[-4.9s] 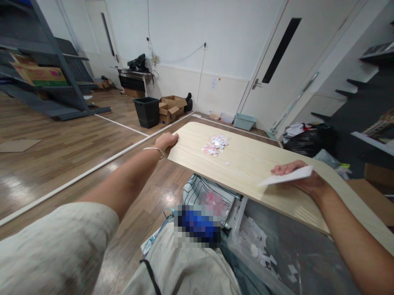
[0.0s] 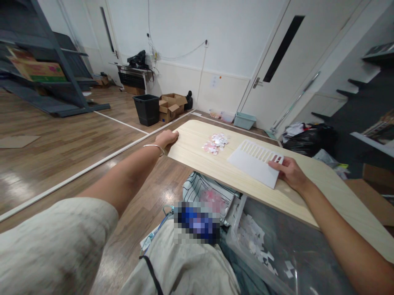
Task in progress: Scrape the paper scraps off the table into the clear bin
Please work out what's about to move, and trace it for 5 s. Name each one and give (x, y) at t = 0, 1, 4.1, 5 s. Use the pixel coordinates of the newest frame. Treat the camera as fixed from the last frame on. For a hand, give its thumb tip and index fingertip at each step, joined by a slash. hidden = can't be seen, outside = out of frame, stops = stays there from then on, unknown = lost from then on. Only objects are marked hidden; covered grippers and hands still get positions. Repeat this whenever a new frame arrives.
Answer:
white slotted plastic scraper: hidden (260, 153) hidden (273, 156)

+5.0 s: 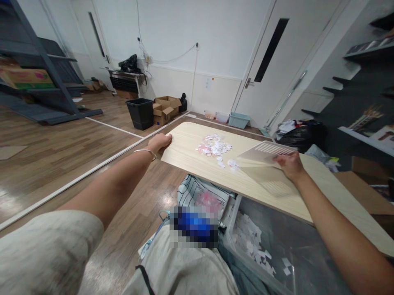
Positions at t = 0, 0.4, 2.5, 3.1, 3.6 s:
white slotted plastic scraper: (266, 154) (266, 159) (264, 162) (264, 159) (261, 161)
right hand: (270, 165)/(277, 159) (273, 162)/(277, 154) (268, 158)/(272, 158) (272, 157)/(273, 157) (267, 158)/(268, 158)

